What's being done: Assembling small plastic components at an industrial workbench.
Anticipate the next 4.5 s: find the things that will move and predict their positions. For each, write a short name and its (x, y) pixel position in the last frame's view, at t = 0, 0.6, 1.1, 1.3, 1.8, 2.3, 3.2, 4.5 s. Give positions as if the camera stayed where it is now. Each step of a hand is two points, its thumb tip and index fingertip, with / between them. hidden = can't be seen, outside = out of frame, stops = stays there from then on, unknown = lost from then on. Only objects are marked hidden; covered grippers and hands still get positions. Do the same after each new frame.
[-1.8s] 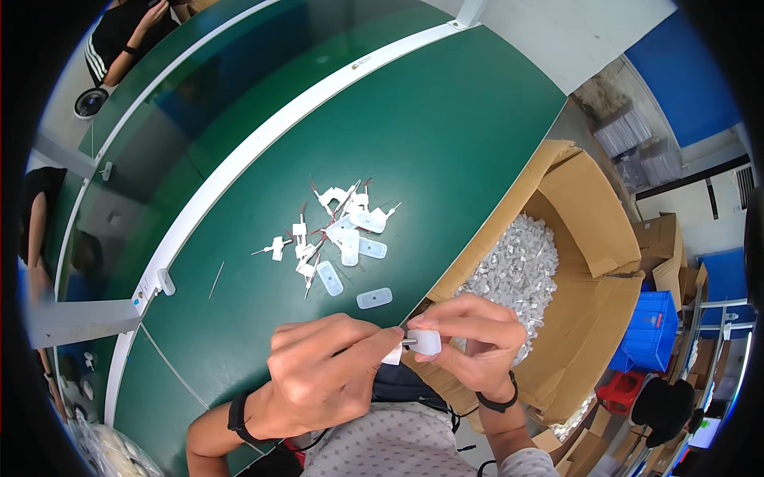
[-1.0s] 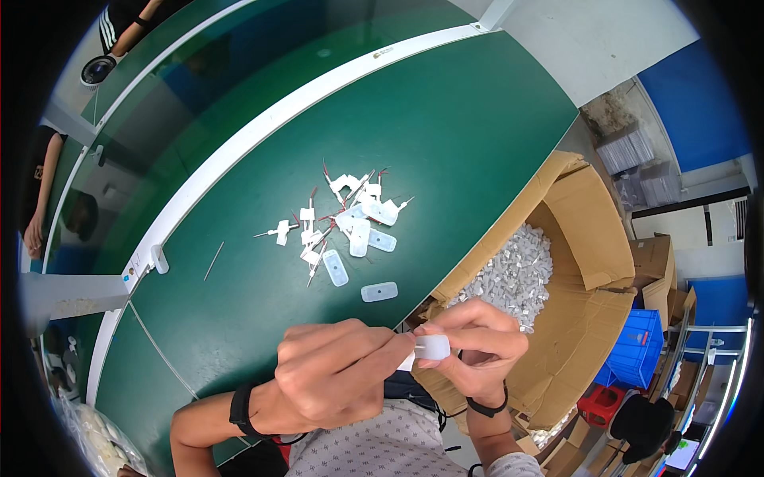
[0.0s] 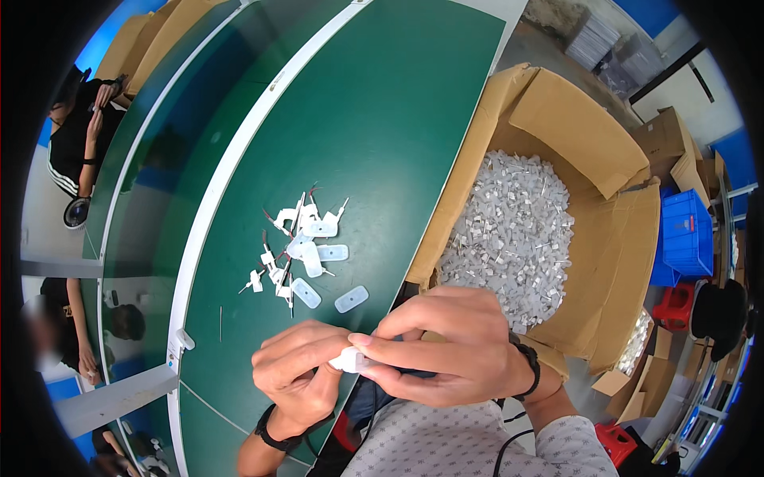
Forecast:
white wired component with translucent cap: (350, 360) (351, 355) (150, 258) (152, 289) stops
left hand: (353, 346)/(354, 339) (341, 346)/(347, 337) (142, 263)/(141, 263) (141, 277)/(120, 263) (253, 303)/(251, 298) (378, 379)/(361, 371) (369, 363)/(354, 359) (392, 326)/(384, 321)
right hand: (377, 358)/(362, 342) (388, 358)/(376, 330) (512, 233)/(513, 240) (528, 236)/(530, 236) (456, 270)/(457, 250) (527, 239)/(528, 237) (508, 262)/(506, 262) (412, 344)/(415, 298)

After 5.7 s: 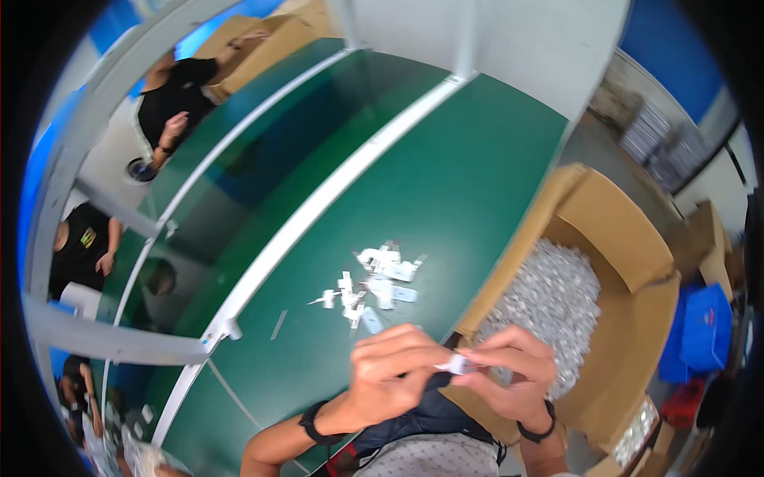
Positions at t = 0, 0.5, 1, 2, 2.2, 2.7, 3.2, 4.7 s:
white wired component with translucent cap: (456, 365) (463, 350) (255, 258) (269, 261) (269, 261) (269, 261) hidden hidden
white wired component with translucent cap: hidden hidden hidden (424, 382) (426, 383) (423, 381) (362, 337) hidden
left hand: (433, 359)/(449, 353) (413, 355)/(419, 351) (254, 266)/(252, 257) (402, 367)/(419, 370) (403, 367)/(422, 368) (401, 369)/(416, 369) (356, 333)/(353, 326) (235, 272)/(230, 256)
right hand: (456, 374)/(464, 350) (449, 380)/(454, 341) (538, 301)/(535, 296) (430, 393)/(443, 363) (429, 394)/(447, 363) (431, 392)/(442, 362) (471, 374)/(486, 316) (526, 332)/(522, 330)

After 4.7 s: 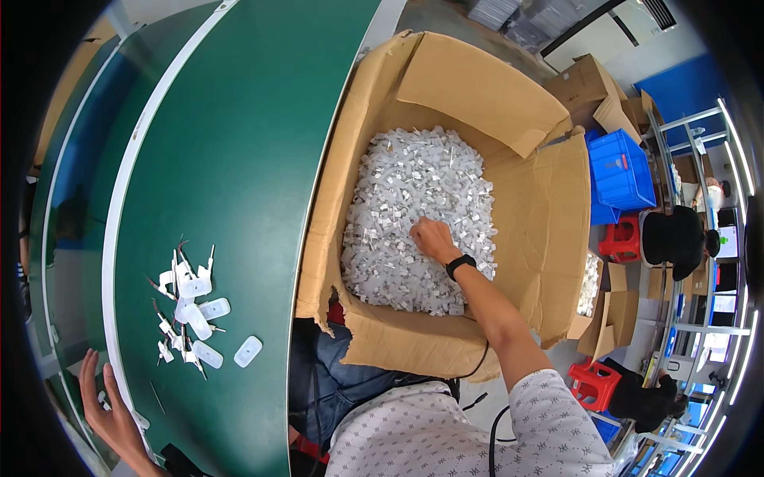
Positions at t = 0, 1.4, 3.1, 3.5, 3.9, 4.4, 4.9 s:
white wired component with translucent cap: hidden hidden (243, 373) (252, 401) (256, 443) (262, 435) (77, 319)
left hand: (101, 370)/(90, 355) (104, 363)/(92, 345) (257, 386)/(248, 368) (246, 399)/(236, 395) (228, 419)/(239, 422) (269, 423)/(257, 410) (76, 336)/(82, 338)
right hand: (417, 235)/(413, 236) (430, 225)/(430, 227) (263, 383)/(235, 362) (265, 418)/(243, 394) (269, 452)/(243, 436) (281, 445)/(261, 446) (438, 179)/(435, 160)

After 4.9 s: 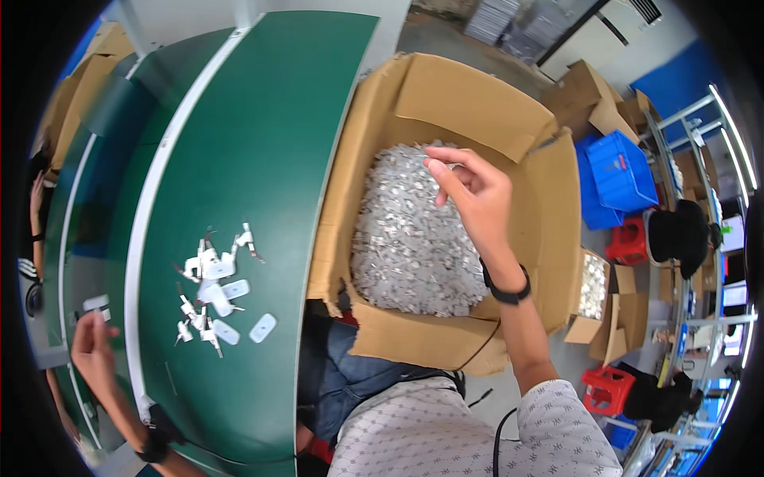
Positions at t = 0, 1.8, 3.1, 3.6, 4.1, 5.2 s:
white wired component with translucent cap: hidden hidden (303, 346) (320, 343) (321, 337) (296, 386)
left hand: (95, 321)/(101, 325) (128, 342)/(121, 332) (300, 356)/(284, 340) (305, 349)/(287, 338) (298, 347)/(293, 341) (285, 365)/(287, 367)
right hand: (427, 179)/(425, 163) (422, 237)/(421, 231) (327, 358)/(305, 324) (339, 358)/(319, 328) (334, 355)/(318, 319) (314, 379)/(307, 365)

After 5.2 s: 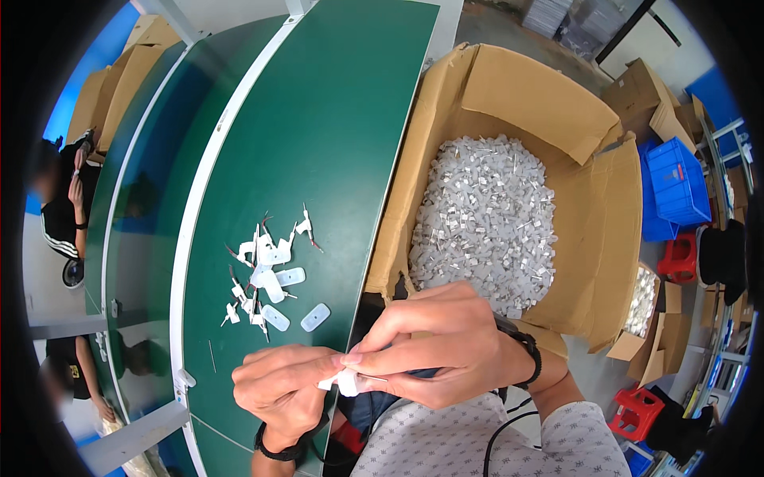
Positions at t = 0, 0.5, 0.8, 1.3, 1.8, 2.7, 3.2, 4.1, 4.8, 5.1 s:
white wired component with translucent cap: (344, 382) (344, 378) (344, 368) (340, 379) (342, 362) (339, 346) (331, 332) (147, 348) stops
left hand: (335, 358)/(336, 361) (331, 356)/(337, 354) (334, 351)/(337, 344) (333, 355)/(336, 355) (340, 352)/(342, 341) (346, 345)/(348, 332) (325, 336)/(330, 328) (127, 322)/(115, 315) (186, 317)/(172, 296) (278, 346)/(260, 307)
right hand: (363, 377)/(360, 364) (359, 375)/(355, 361) (357, 373)/(360, 356) (359, 377)/(355, 359) (360, 375)/(356, 350) (370, 338)/(355, 332) (390, 314)/(366, 290) (495, 244)/(491, 242) (490, 247)/(488, 247) (490, 208)/(492, 203)

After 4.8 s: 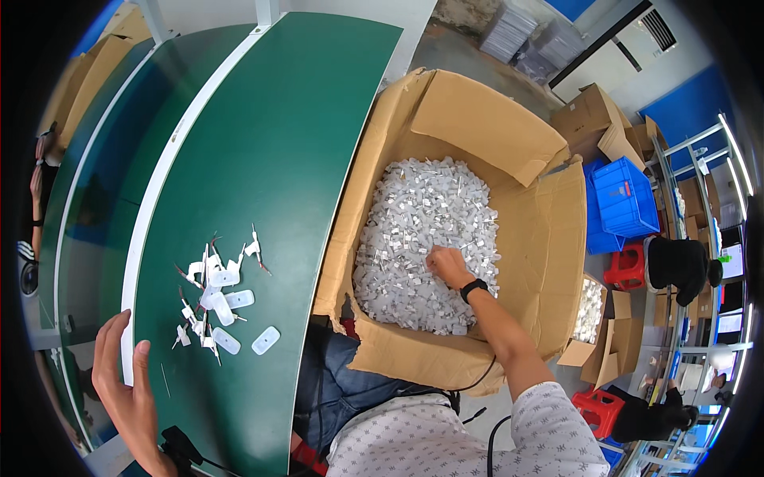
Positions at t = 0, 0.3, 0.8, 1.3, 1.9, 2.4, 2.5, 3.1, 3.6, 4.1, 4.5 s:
white wired component with translucent cap: hidden (421, 228) (331, 354) (314, 387) (311, 388) (303, 407) (303, 407) (303, 404) (302, 410) (301, 410) (300, 391)
left hand: (138, 342)/(123, 319) (233, 372)/(211, 333) (322, 370)/(316, 360) (310, 381)/(306, 365) (307, 385)/(302, 372) (302, 390)/(298, 384) (299, 389)/(299, 386) (281, 389)/(289, 387) (277, 390)/(286, 387) (278, 393)/(296, 385) (284, 384)/(289, 381)
right hand: (432, 267)/(430, 266) (432, 230)/(434, 225) (348, 361)/(350, 350) (319, 402)/(318, 375) (319, 405)/(313, 376) (315, 415)/(308, 390) (314, 423)/(311, 391) (314, 414)/(311, 390) (317, 417)/(311, 393) (314, 417)/(308, 394) (309, 406)/(302, 379)

